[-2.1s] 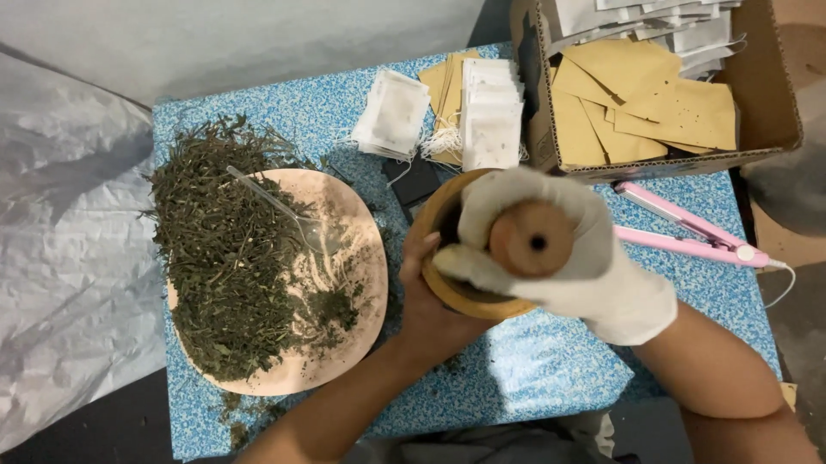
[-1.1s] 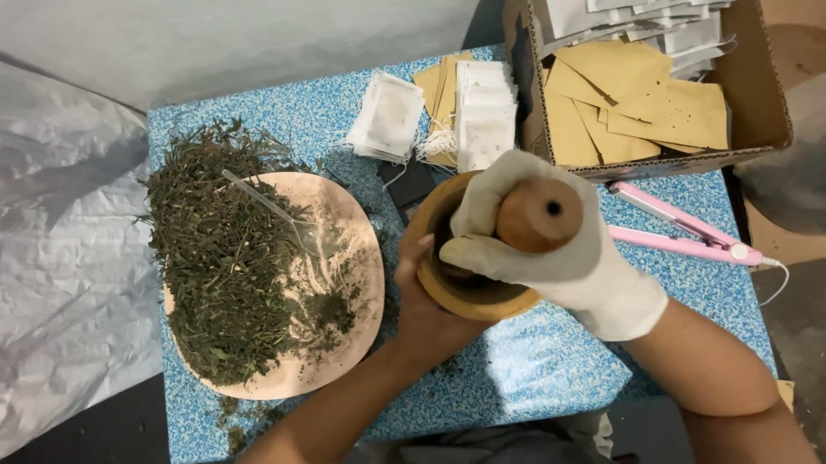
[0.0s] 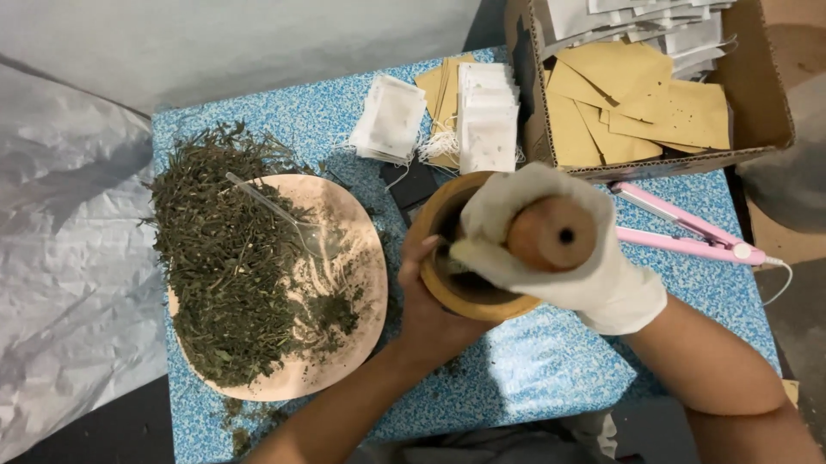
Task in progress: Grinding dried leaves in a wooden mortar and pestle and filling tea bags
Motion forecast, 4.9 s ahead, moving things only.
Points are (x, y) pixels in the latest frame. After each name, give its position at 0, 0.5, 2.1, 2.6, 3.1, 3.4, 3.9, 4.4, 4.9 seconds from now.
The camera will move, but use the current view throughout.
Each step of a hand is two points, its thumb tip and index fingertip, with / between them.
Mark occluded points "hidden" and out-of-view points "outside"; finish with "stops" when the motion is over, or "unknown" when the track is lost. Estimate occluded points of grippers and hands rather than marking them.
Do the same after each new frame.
wooden pestle: (539, 236) (539, 253) (543, 242) (524, 238) (518, 266) (521, 256) (530, 268) (545, 254) (546, 247)
right hand: (470, 256)/(498, 225) (499, 286)/(507, 232) (520, 291)/(524, 234) (516, 274)/(518, 213) (596, 241)/(560, 199) (519, 288)/(498, 228) (595, 258)/(561, 210) (520, 290)/(517, 237) (559, 264)/(550, 217)

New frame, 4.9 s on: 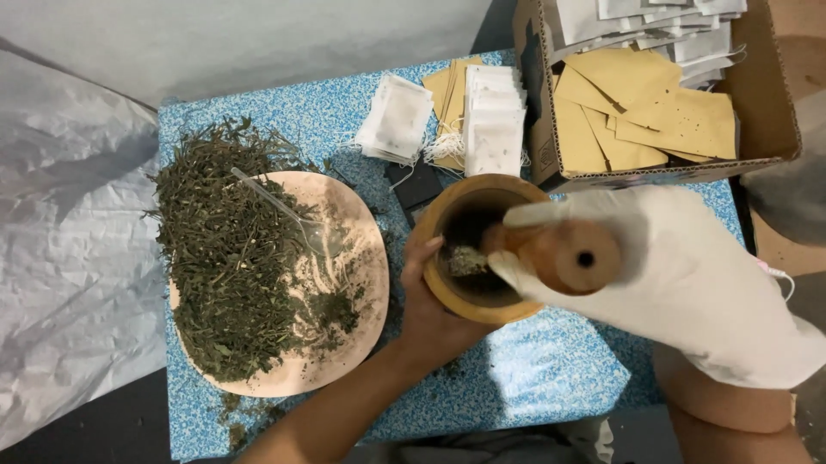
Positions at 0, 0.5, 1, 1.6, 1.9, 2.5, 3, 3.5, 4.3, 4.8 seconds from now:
wooden pestle: (549, 251) (537, 247) (523, 260) (564, 239) (574, 240) (563, 269) (516, 264) (527, 246) (528, 272) (539, 278)
left hand: (516, 305)/(440, 241) (515, 308)/(440, 242) (515, 306)/(436, 245) (508, 309)/(436, 245) (509, 306)/(435, 243) (511, 307)/(436, 245) (519, 308)/(438, 245) (520, 305)/(436, 241) (509, 311)/(457, 258) (509, 309)/(459, 258)
right hand: (562, 268)/(552, 221) (523, 287)/(510, 229) (519, 289)/(482, 243) (508, 253)/(537, 210) (543, 264)/(559, 192) (611, 268)/(591, 204) (522, 308)/(500, 239) (515, 284)/(511, 231) (572, 274)/(535, 222) (667, 229)/(599, 210)

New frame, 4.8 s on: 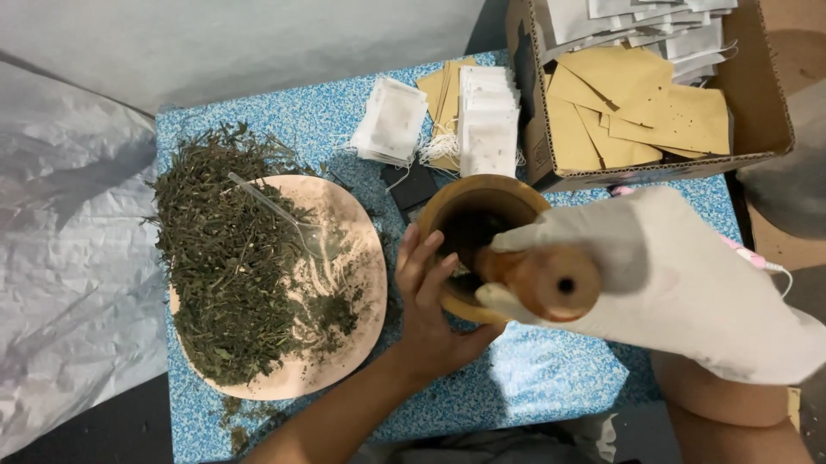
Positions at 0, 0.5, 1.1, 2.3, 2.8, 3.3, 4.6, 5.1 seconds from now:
wooden pestle: (536, 277) (541, 260) (533, 267) (527, 260) (533, 255) (537, 275) (525, 249) (528, 273)
right hand: (661, 228)/(594, 209) (566, 275)/(545, 198) (567, 275)/(565, 211) (531, 285)/(523, 234) (576, 240)/(525, 219) (519, 312)/(491, 244) (523, 277)/(527, 216) (544, 309)/(515, 240)

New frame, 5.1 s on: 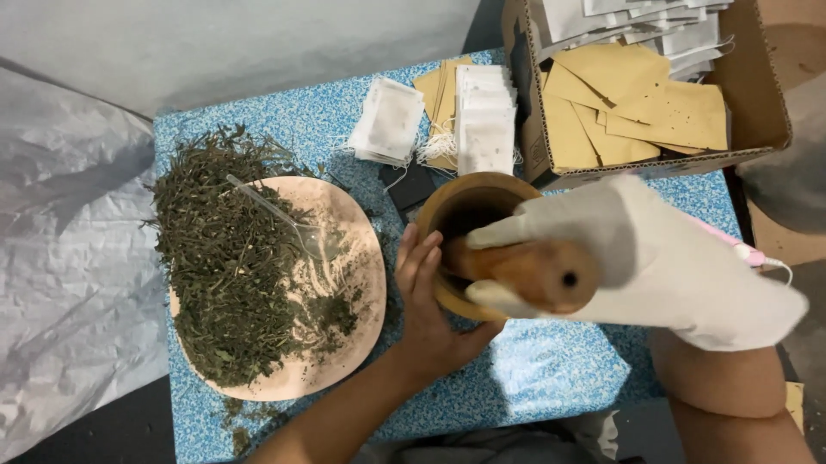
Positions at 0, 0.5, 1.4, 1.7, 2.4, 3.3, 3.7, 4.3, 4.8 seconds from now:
wooden pestle: (527, 269) (548, 263) (528, 250) (546, 254) (534, 265) (551, 234) (500, 247) (486, 251) (499, 237)
right hand: (542, 306)/(513, 237) (527, 293)/(521, 236) (516, 273)/(524, 220) (527, 279)/(517, 237) (511, 309)/(497, 244) (501, 232)/(504, 222) (521, 195)/(535, 224) (541, 262)/(536, 275) (558, 262)/(533, 275)

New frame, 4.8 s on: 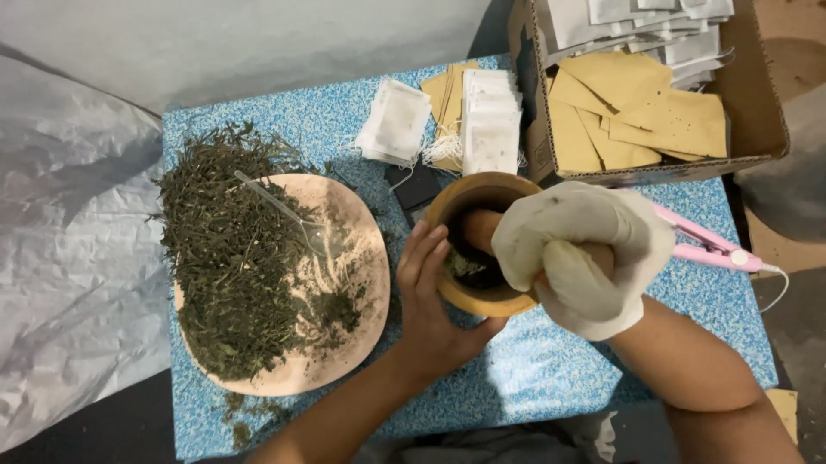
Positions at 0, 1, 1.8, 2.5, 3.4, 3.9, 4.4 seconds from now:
wooden pestle: (493, 233) (518, 195) (503, 197) (531, 194) (492, 252) (554, 202) hidden
left hand: (508, 302)/(444, 244) (543, 286)/(429, 189) (536, 272)/(419, 178) (540, 271)/(418, 196) (507, 266)/(420, 191) (550, 280)/(444, 184) (462, 269)/(401, 215)
right hand: (547, 256)/(524, 267) (541, 193)/(523, 209) (567, 211)/(555, 227) (626, 104)/(606, 164) (460, 354)/(461, 351) (649, 111)/(628, 146) (346, 198)/(362, 212)

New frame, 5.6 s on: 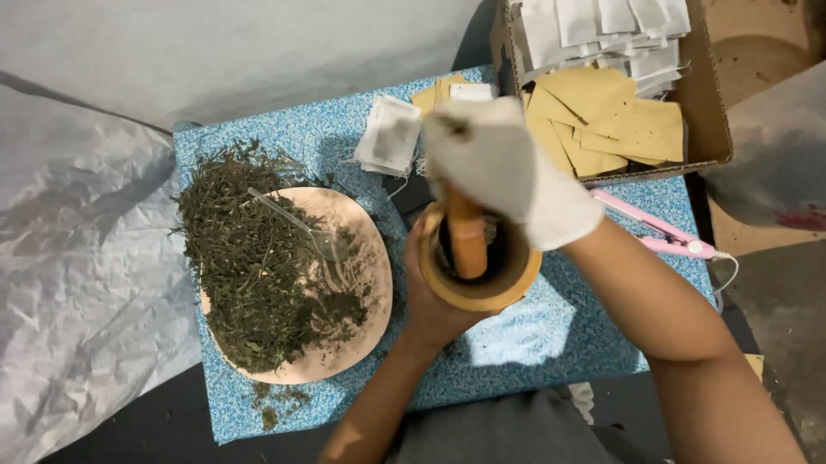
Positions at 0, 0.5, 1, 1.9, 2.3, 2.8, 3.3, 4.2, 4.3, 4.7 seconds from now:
wooden pestle: (465, 222) (467, 267) (508, 256) (474, 253) (507, 265) (500, 217) (362, 250) (512, 237) (498, 223) (371, 216)
left hand: (511, 293)/(425, 217) (432, 236)/(447, 212) (515, 291)/(431, 216) (415, 298)/(402, 268) (510, 297)/(417, 215) (525, 275)/(434, 219) (525, 288)/(440, 220) (519, 281)/(460, 212) (521, 271)/(438, 214) (513, 287)/(463, 221)
right hand: (427, 142)/(432, 165) (394, 339)/(412, 329) (568, 292)/(563, 313) (385, 315)/(418, 308) (562, 319)/(555, 329) (538, 131)/(531, 159) (358, 252)/(382, 267) (591, 174)/(581, 214) (540, 140)/(536, 167) (364, 214)/(377, 216)

